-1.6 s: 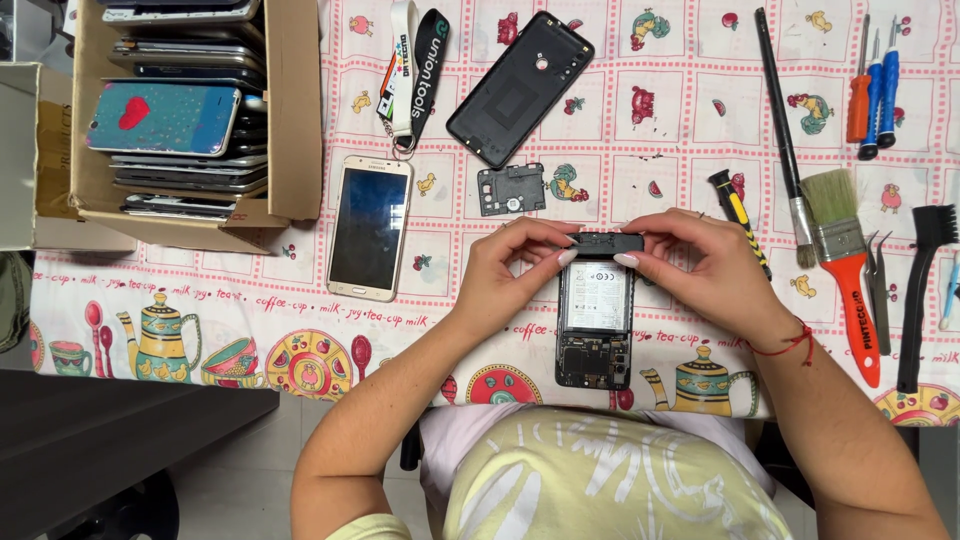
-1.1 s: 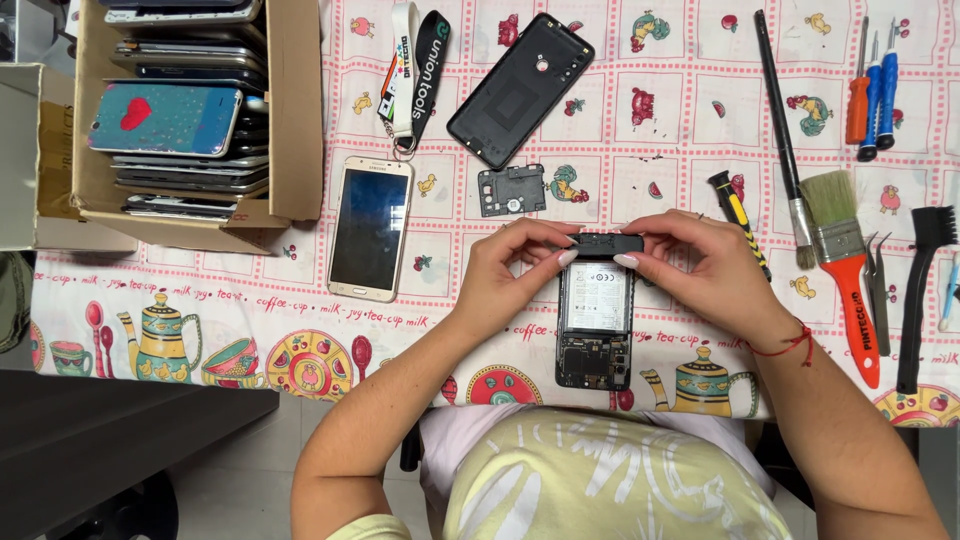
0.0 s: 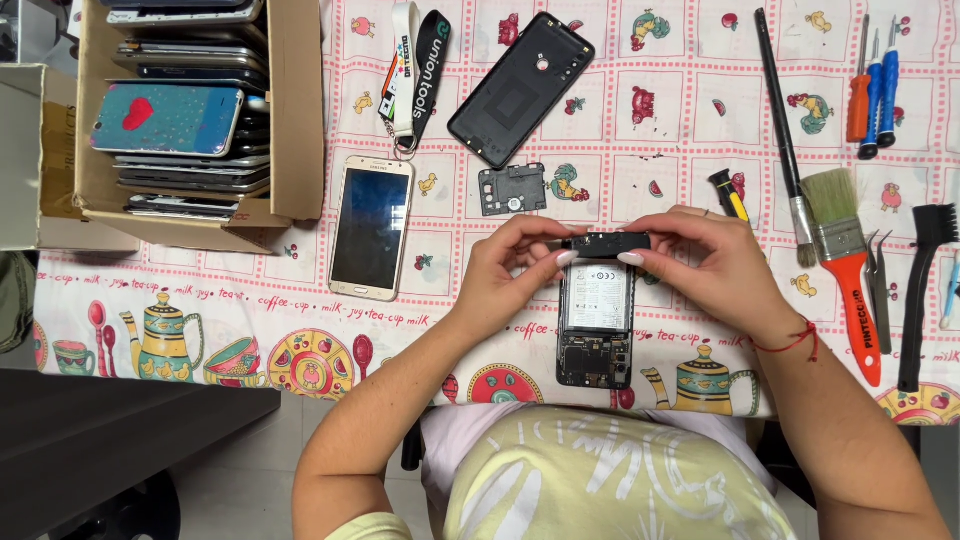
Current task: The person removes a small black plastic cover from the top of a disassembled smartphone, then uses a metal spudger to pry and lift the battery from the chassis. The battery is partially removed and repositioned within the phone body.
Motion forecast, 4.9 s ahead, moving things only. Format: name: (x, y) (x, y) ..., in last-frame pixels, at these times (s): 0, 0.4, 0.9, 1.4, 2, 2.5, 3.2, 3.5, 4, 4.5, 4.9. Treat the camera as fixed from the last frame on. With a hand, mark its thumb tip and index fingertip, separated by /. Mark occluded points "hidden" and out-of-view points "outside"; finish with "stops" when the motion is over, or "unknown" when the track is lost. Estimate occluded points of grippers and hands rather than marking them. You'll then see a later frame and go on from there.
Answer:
small black plastic cover: (610, 243) (622, 227) (607, 240) (601, 243) stops
left hand: (568, 255)/(569, 229) (546, 242)/(558, 231) (538, 235)/(552, 212) (564, 251)/(567, 218) (574, 261)/(573, 219) (575, 261)/(573, 221) (576, 260)/(583, 238) (575, 262)/(585, 240) stops

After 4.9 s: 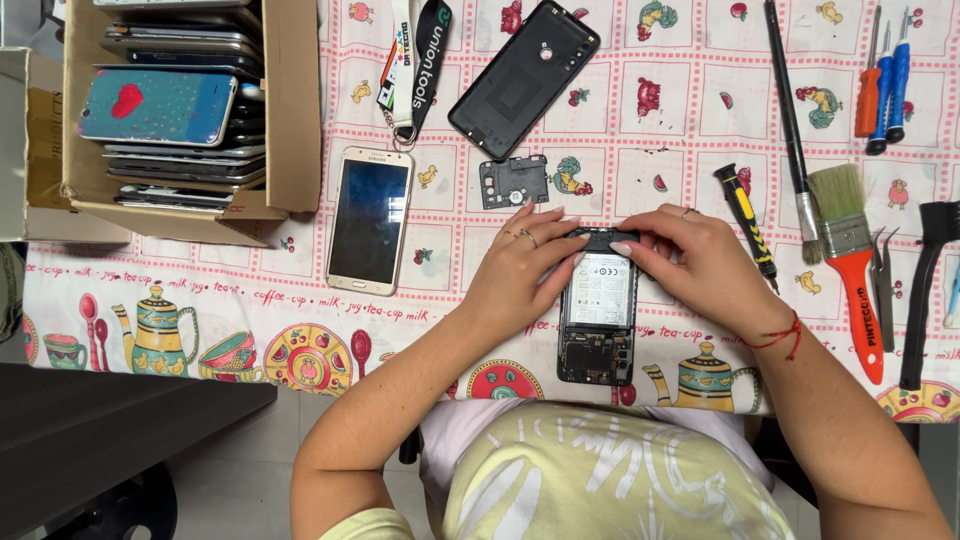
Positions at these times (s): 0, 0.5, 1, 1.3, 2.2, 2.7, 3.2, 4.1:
left hand: (577, 257)/(584, 241) (578, 260)/(585, 245) (588, 263)/(587, 239) (589, 262)/(586, 238) (588, 261)/(582, 238) (588, 258)/(583, 236) (587, 259)/(572, 210) (588, 259)/(581, 241)

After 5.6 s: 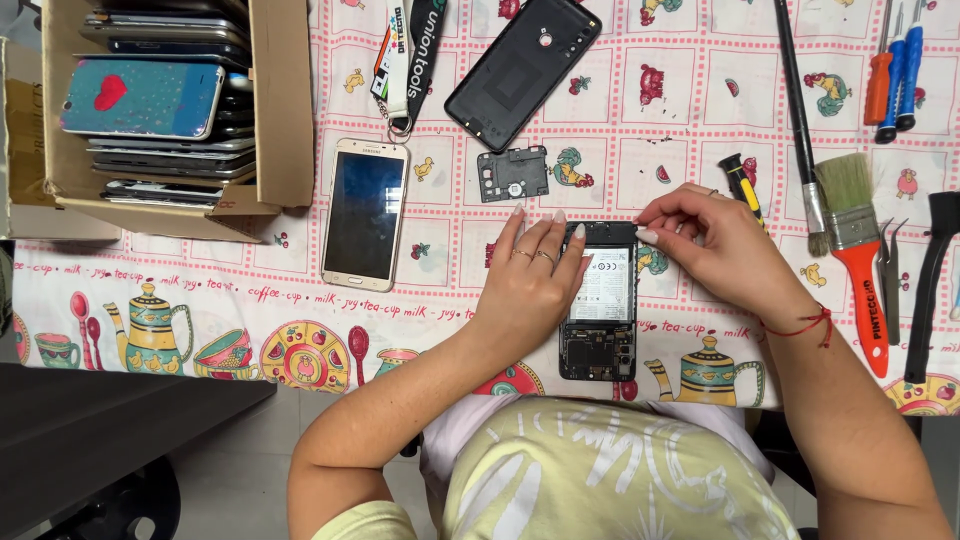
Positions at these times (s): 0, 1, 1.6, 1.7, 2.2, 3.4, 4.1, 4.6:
left hand: (591, 256)/(580, 235) (587, 255)/(583, 233) (585, 255)/(583, 234) (586, 255)/(584, 235) (587, 255)/(583, 234) (582, 265)/(555, 226) (565, 267)/(559, 234) (557, 262)/(558, 245)
right hand: (650, 234)/(640, 225) (625, 239)/(622, 216) (625, 239)/(620, 221) (625, 239)/(620, 223) (629, 241)/(626, 229) (624, 247)/(626, 225) (624, 245)/(641, 227) (626, 241)/(643, 234)

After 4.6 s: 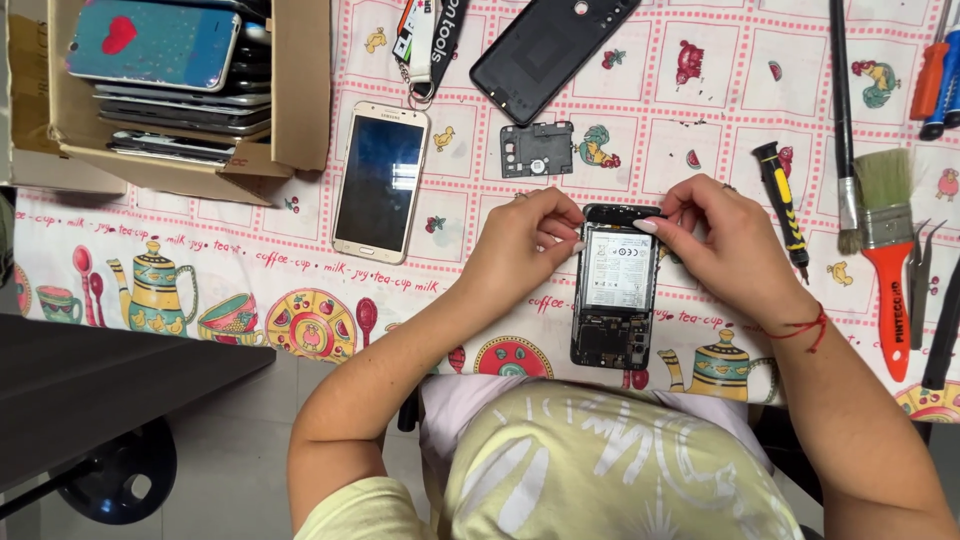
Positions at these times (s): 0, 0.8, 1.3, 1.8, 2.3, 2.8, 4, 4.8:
left hand: (576, 243)/(578, 226) (587, 238)/(583, 217) (585, 232)/(581, 217) (580, 224)/(583, 215) (600, 254)/(584, 216) (606, 295)/(583, 248) (596, 276)/(588, 222) (594, 277)/(593, 219)
right hand: (649, 226)/(667, 220) (660, 213)/(678, 209) stops

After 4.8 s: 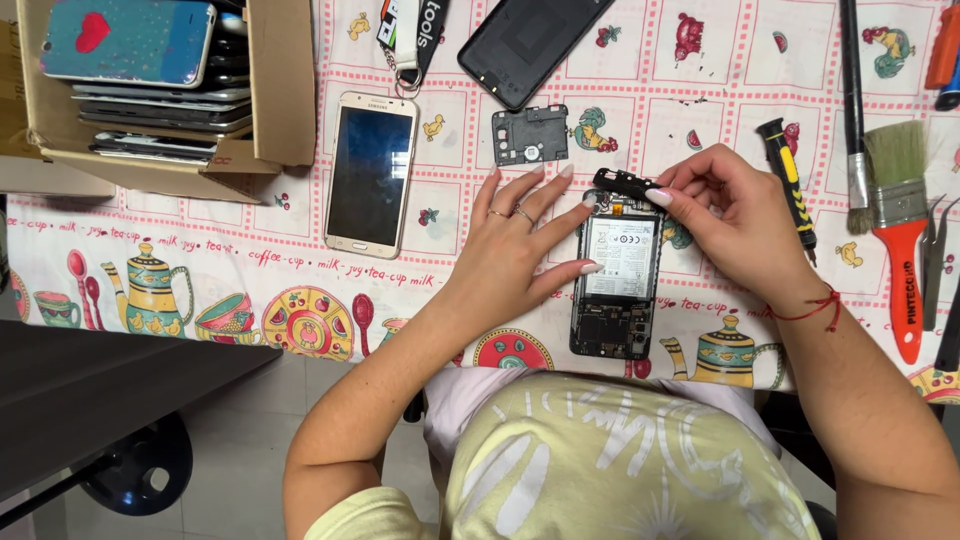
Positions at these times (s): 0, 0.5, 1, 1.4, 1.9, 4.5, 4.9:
small black plastic cover: (629, 186) (629, 187) (652, 178) (670, 183) stops
metal tweezers: (934, 264) (934, 264) (934, 264) (934, 264) hidden (870, 178) (852, 150)
left hand: (593, 268)/(590, 208) (590, 274)/(589, 207) (583, 257)/(589, 207) (582, 257)/(587, 208) (582, 257)/(588, 208) (578, 347)/(590, 208) (580, 341)/(590, 206)
right hand: (656, 194)/(674, 192) (656, 195)/(671, 191) (687, 189)/(699, 176) (746, 144)/(762, 153) (938, 101)/(958, 125) (918, 162)/(930, 136) (816, 162)/(821, 146)

